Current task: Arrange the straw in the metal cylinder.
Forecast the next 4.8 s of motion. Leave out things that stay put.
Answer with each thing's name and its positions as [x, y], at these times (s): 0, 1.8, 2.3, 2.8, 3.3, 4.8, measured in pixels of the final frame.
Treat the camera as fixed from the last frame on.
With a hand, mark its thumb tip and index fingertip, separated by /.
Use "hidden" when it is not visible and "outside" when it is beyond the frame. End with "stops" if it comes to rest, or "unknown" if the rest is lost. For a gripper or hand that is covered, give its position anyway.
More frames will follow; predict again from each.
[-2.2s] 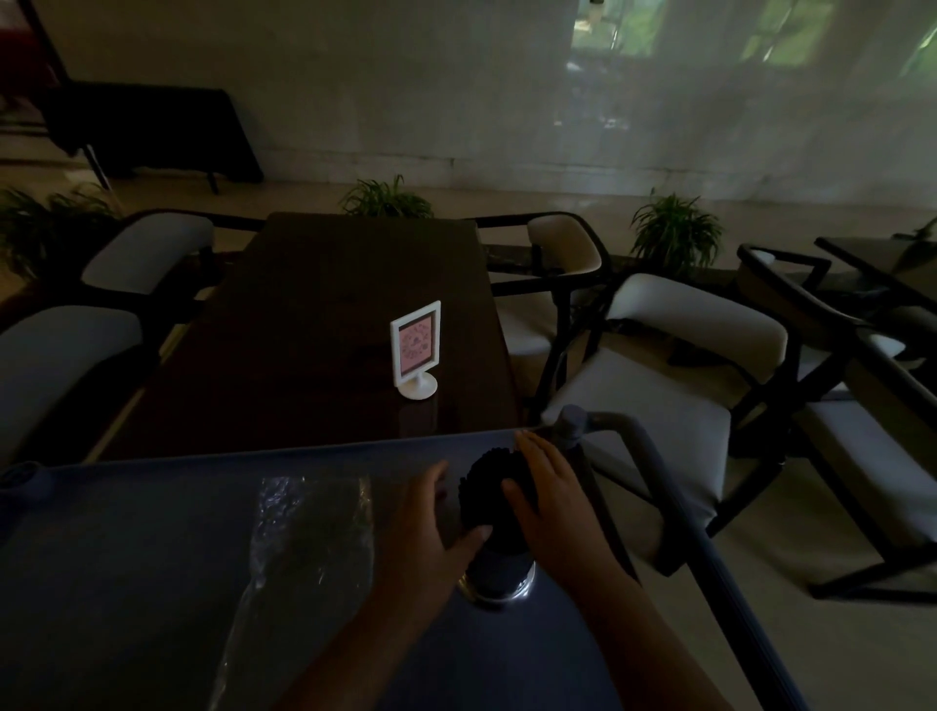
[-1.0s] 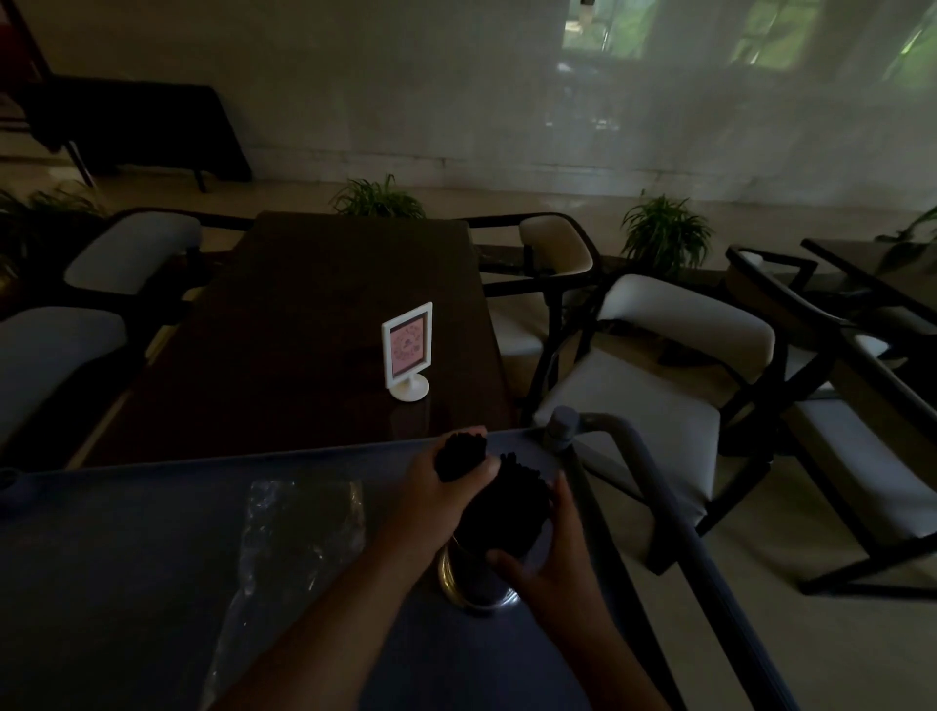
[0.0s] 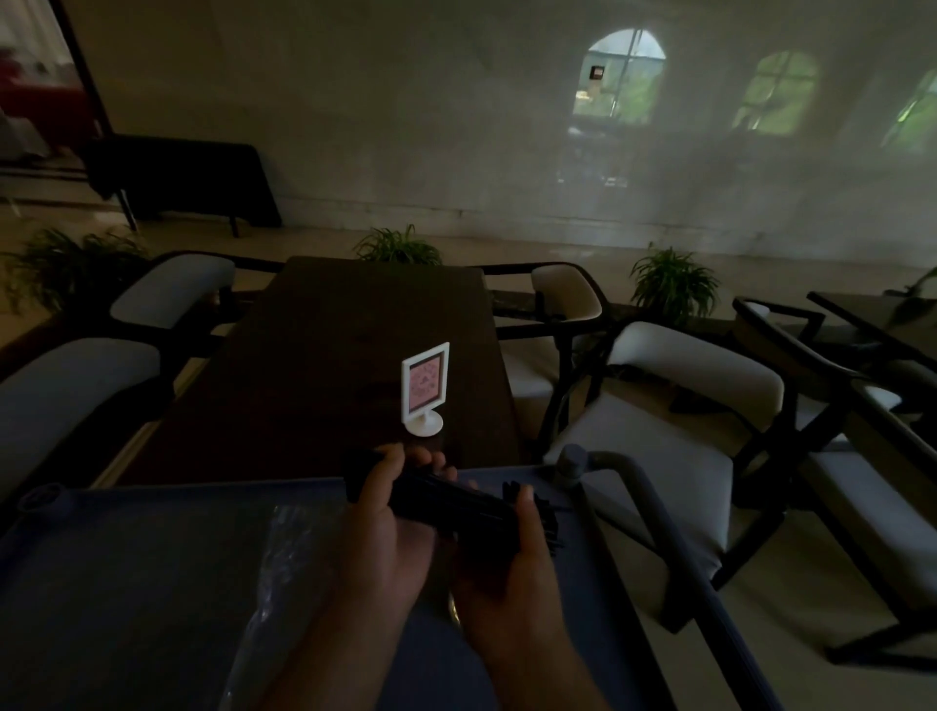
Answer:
bundle of black straws: [451, 506] hidden hidden hidden [479, 521] [496, 503]

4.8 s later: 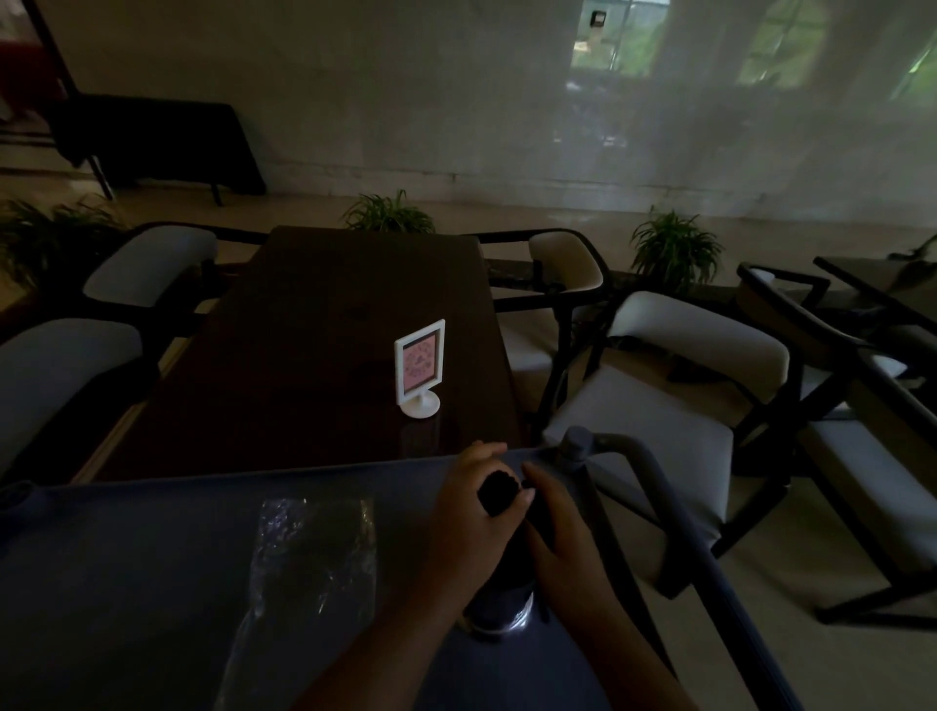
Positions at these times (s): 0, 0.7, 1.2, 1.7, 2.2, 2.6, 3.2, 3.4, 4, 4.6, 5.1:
bundle of black straws: [499, 501] [508, 523] [496, 525] [498, 520] hidden hidden hidden hidden hidden hidden hidden
single black straw: hidden hidden hidden hidden [543, 589] [546, 594] [551, 517] [566, 508] [571, 499] [543, 531] hidden
left hand: [532, 490]/[517, 458] [500, 486]/[509, 459] [481, 473]/[492, 475] [487, 480]/[488, 470] [489, 481]/[502, 495] [484, 479]/[497, 489] [476, 480]/[490, 488] [471, 474]/[481, 482] [472, 517]/[465, 480] [465, 522]/[465, 489] [513, 608]/[449, 494]
right hand: [517, 514]/[521, 467] [523, 503]/[513, 471] [520, 501]/[506, 481] [524, 492]/[507, 476] [560, 489]/[550, 495] [540, 557]/[550, 559] [537, 534]/[555, 556] [552, 522]/[556, 534] [543, 526]/[541, 514] [541, 515]/[540, 518] [501, 604]/[522, 519]

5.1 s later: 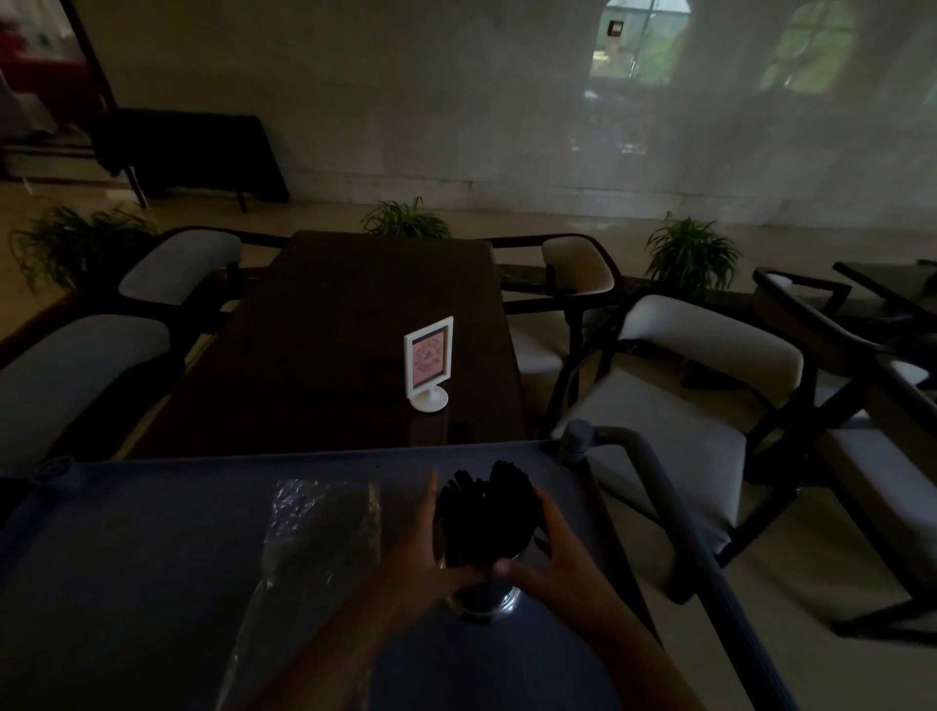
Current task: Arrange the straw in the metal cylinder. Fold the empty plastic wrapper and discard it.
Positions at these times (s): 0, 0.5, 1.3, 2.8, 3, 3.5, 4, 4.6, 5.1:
clear plastic wrapper: [312, 583] [312, 583] [312, 583] [316, 610] [312, 592] [293, 526] [280, 455] [282, 544] [286, 520]
left hand: [503, 576]/[448, 473] [490, 533]/[474, 476] [491, 533]/[472, 484] [253, 617]/[246, 625] [247, 603]/[239, 612] [204, 539]/[207, 549] [166, 495]/[193, 465] [196, 497]/[204, 493] [181, 486]/[158, 412]
right hand: [493, 574]/[516, 496] [493, 534]/[496, 487] [501, 506]/[524, 449] [376, 610]/[371, 622] [372, 598]/[366, 604] [356, 526]/[345, 527] [361, 479]/[324, 465] [342, 482]/[334, 482] [342, 495]/[332, 484]

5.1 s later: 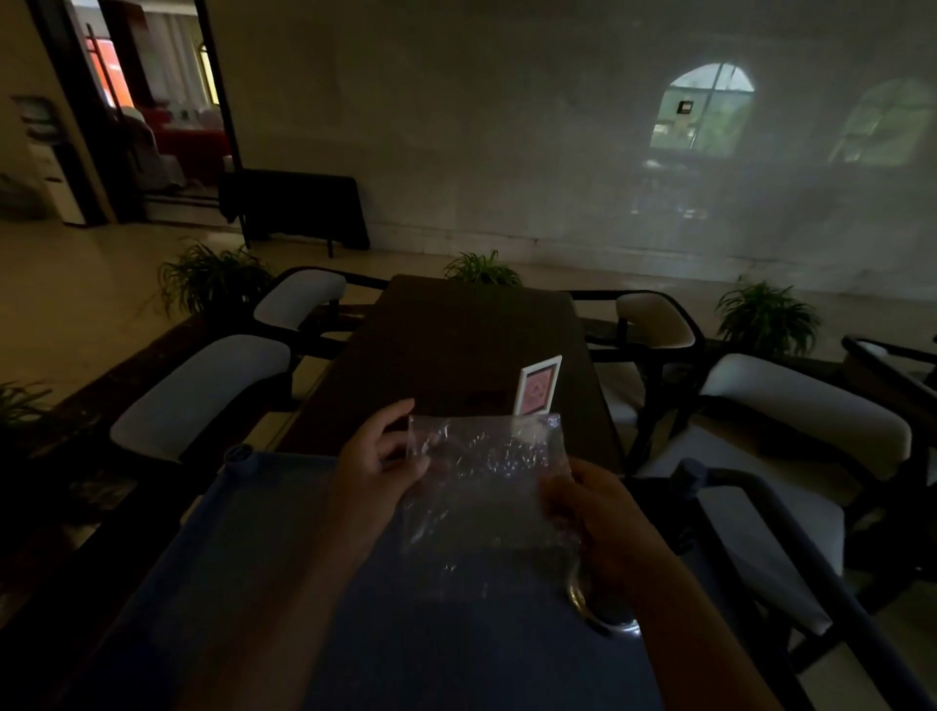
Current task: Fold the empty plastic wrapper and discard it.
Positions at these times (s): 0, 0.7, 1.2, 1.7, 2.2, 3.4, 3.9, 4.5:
clear plastic wrapper: [488, 498] [488, 479] [485, 487] [486, 486] [489, 499] [498, 499] [504, 493] [495, 530]
left hand: [429, 455]/[414, 397] [424, 465]/[440, 465] [416, 449]/[426, 454] [438, 470]/[428, 468] [420, 471]/[417, 437] [478, 479]/[488, 468] [464, 477]/[477, 465] [479, 472]/[483, 479]
right hand: [541, 481]/[528, 472] [558, 482]/[537, 473] [574, 460]/[553, 463] [541, 482]/[537, 463] [552, 498]/[545, 451] [523, 492]/[513, 494] [537, 489]/[515, 475] [565, 458]/[523, 506]

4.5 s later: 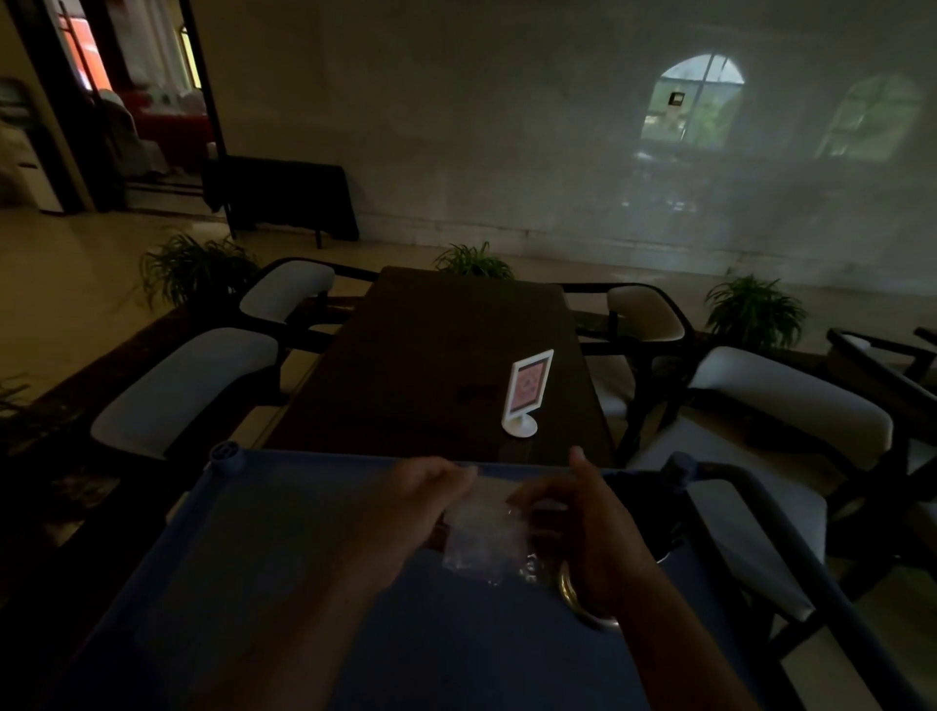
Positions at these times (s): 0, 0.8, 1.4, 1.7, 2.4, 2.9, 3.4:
clear plastic wrapper: [488, 531] [486, 523] [283, 691] outside outside outside outside
left hand: [471, 471]/[475, 479] [474, 517]/[475, 487] [237, 678]/[227, 654] outside outside outside outside
right hand: [559, 456]/[515, 506] [499, 530]/[515, 488] [305, 662]/[318, 573] outside outside outside outside

